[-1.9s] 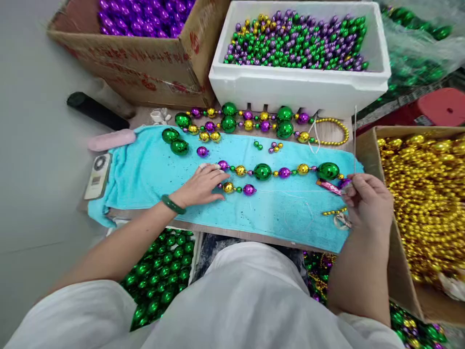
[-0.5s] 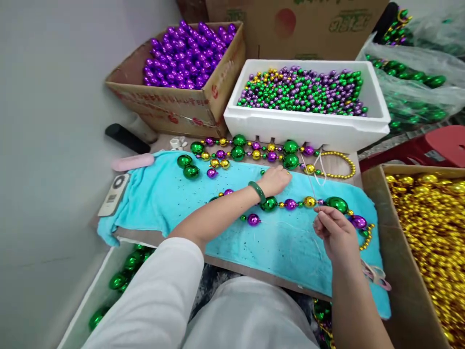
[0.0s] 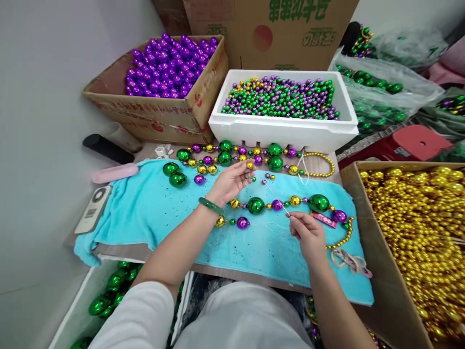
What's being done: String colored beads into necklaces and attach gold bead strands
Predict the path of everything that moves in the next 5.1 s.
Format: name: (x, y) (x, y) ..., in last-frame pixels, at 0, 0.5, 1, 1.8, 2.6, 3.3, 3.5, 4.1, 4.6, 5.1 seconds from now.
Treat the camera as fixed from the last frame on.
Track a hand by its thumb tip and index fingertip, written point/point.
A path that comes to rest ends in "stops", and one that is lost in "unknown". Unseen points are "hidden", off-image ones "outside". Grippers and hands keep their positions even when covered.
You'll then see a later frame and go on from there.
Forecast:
long beading needle: (280, 202) (275, 202) (268, 200) (273, 200) (251, 207) (260, 204) (262, 205) (260, 203) (279, 191) (279, 189)
small gold bead: (250, 166) (249, 168) (240, 170) (277, 210) (264, 218) (270, 215) (272, 215) (269, 215) (281, 216) (293, 216)
large green bead: (178, 179) (178, 179) (178, 179) (180, 177) (219, 178) (241, 189) (245, 191) (260, 202) (285, 206) (286, 203)
small light purple bead: (264, 181) (264, 181) (264, 181) (264, 181) (264, 181) (264, 181) (264, 181) (264, 181) (264, 180) (262, 168)
left hand: (247, 164)/(252, 161) (248, 169)/(249, 165) (243, 173)/(240, 166) (194, 174)/(192, 169) (209, 172)/(222, 174) (244, 198)/(238, 179) (246, 199)/(240, 180) (268, 210)/(260, 194) (267, 186)/(270, 183) (263, 166)/(265, 166)
right hand: (290, 217)/(287, 217) (285, 217)/(283, 217) (278, 216)/(277, 216) (280, 215)/(278, 216) (268, 224)/(266, 225) (275, 220)/(272, 221) (277, 221)/(275, 221) (272, 222)/(271, 220) (291, 219)/(292, 223) (297, 220)/(297, 224)

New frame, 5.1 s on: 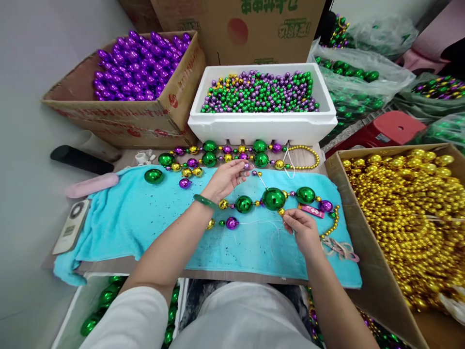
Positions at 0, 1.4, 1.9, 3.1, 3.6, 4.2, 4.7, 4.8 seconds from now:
long beading needle: (264, 185) (256, 196) (256, 189) (342, 184) (342, 164) (277, 180) (261, 202) (259, 203)
partly strung bead necklace: (244, 204) (244, 204) (244, 204) (239, 200) (229, 194) (233, 199) stops
small gold bead: (281, 211) (271, 214) hidden (226, 218) stops
large green bead: (274, 199) (261, 203) (265, 223) (238, 217) stops
small light purple bead: (246, 166) (252, 191) (269, 225) (254, 217) stops
small green bead: (235, 175) (235, 175) (235, 175) (235, 175) (235, 175) (239, 170) (229, 166) (227, 168)
left hand: (246, 164)/(248, 163) (253, 183)/(253, 186) (261, 181)/(258, 186) (216, 224)/(219, 219) (196, 226)/(198, 218) (242, 180)/(242, 178) (228, 165)/(232, 162) (225, 167)/(230, 164)
right hand: (283, 215)/(284, 218) (271, 221)/(272, 220) (266, 218)/(265, 218) (345, 201)/(347, 203) (326, 202)/(329, 202) (282, 206)/(280, 207) (271, 214)/(270, 216) (269, 216)/(268, 217)

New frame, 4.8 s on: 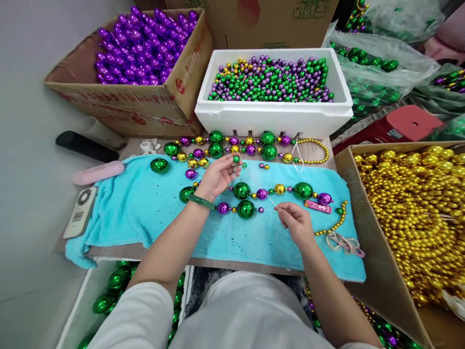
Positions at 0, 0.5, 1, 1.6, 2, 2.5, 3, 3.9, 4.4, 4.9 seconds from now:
long beading needle: (267, 196) (260, 192) (259, 190) (268, 184) (257, 196) (255, 194) (257, 193) (260, 189) (274, 170) (272, 174)
small green bead: (236, 159) (234, 160) (234, 161) (277, 199) (268, 205) (268, 207) (269, 205) (273, 203) (289, 198) (288, 198)
medium purple bead: (191, 174) (191, 174) (191, 174) (193, 172) (216, 162) (222, 164) (237, 171) (252, 178) (284, 188) (281, 189)
small gold bead: (267, 167) (267, 167) (267, 167) (267, 167) (267, 167) (267, 167) (267, 167) (267, 167) (263, 162) (258, 156)
left hand: (234, 158)/(238, 156) (231, 159)/(233, 158) (234, 162)/(232, 160) (197, 177)/(195, 173) (210, 153)/(218, 152) (215, 154)/(225, 153) (238, 169)/(238, 164) (252, 182)/(256, 170) (266, 168)/(268, 171) (259, 154)/(262, 153)
right hand: (278, 209)/(276, 210) (276, 209)/(274, 211) (274, 208)/(274, 211) (279, 205)/(279, 206) (272, 211)/(271, 213) (273, 212)/(271, 214) (274, 210)/(273, 213) (278, 208)/(277, 211) (292, 203)/(291, 205) (291, 204)/(290, 206)

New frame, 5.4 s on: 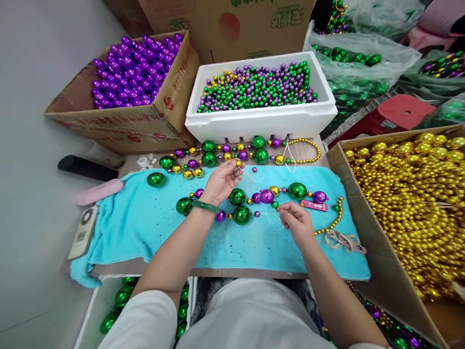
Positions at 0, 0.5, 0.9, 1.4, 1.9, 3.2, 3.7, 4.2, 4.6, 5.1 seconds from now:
long beading needle: (256, 184) (253, 185) (251, 185) (251, 185) (255, 182) (291, 164) (315, 169) (337, 174) (342, 179) (336, 180)
small green bead: (275, 205) (272, 206) (272, 204) (271, 204) (275, 210) (271, 220) stops
medium purple bead: (267, 196) (264, 197) (263, 196) (263, 196) (269, 202) (280, 220) stops
small gold bead: (238, 163) (236, 163) (231, 163) (231, 163) (263, 192) (292, 219) stops
left hand: (236, 162)/(238, 161) (234, 163)/(232, 160) (229, 162)/(228, 161) (230, 163)/(227, 161) (263, 187)/(263, 189) (164, 178)/(151, 172) (176, 195)/(172, 188) (195, 207)/(185, 193) (191, 208)/(180, 194) (191, 207)/(181, 194)
right hand: (280, 210)/(279, 212) (275, 210)/(275, 212) (275, 210)/(275, 212) (275, 210)/(275, 212) (275, 214)/(277, 210) (301, 201)/(299, 198) (318, 205)/(319, 202) (340, 216)/(339, 213) (346, 219)/(346, 215) (339, 216)/(340, 213)

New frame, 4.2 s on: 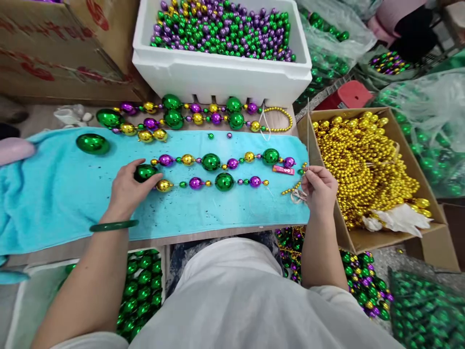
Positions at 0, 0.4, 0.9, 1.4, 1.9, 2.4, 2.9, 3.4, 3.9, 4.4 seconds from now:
long beading needle: (308, 134) (311, 140) (306, 143) (301, 141) (297, 136) (291, 137) (290, 135) (288, 134) (293, 135) (294, 130)
left hand: (160, 176)/(144, 159) (155, 176)/(137, 160) (154, 174)/(138, 161) (147, 170)/(138, 161) (143, 169)/(140, 162) (128, 167)/(135, 164) (129, 180)/(132, 174) (201, 191)/(202, 181) (222, 192)/(227, 176) (238, 189)/(239, 191)
right hand: (307, 171)/(306, 170) (310, 174)/(310, 172) (305, 174)/(305, 172) (302, 173)/(304, 170) (296, 169)/(299, 166) (292, 169)/(294, 166) (291, 168)/(293, 166) (291, 166)/(292, 166) (297, 167)/(296, 167) (295, 163)/(294, 163)

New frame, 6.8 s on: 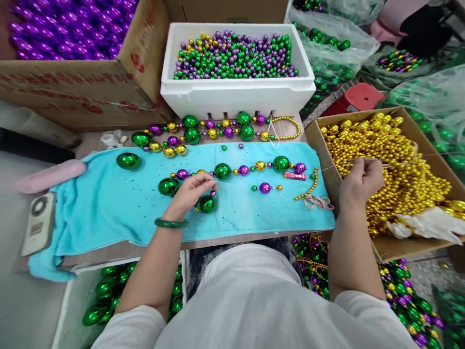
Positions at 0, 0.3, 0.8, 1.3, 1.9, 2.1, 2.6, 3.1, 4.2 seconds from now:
long beading needle: (374, 165) (378, 125) (258, 152) (375, 41) (224, 167) (231, 167) (247, 176) (246, 183) (246, 172)
left hand: (216, 182)/(214, 185) (214, 183)/(215, 184) (215, 185)/(216, 186) (232, 192)/(233, 193) (230, 173)/(241, 182) (237, 185)/(236, 187) (237, 183)/(239, 186) (234, 191)/(249, 185) (240, 185)/(241, 175)
right hand: (356, 161)/(350, 162) (370, 129)/(361, 131) (248, 168)/(254, 172) (343, 61)/(346, 87) (247, 198)/(247, 204) (250, 194)/(250, 201) (249, 180)/(253, 186) (237, 197)/(245, 199) (245, 174)/(246, 179)

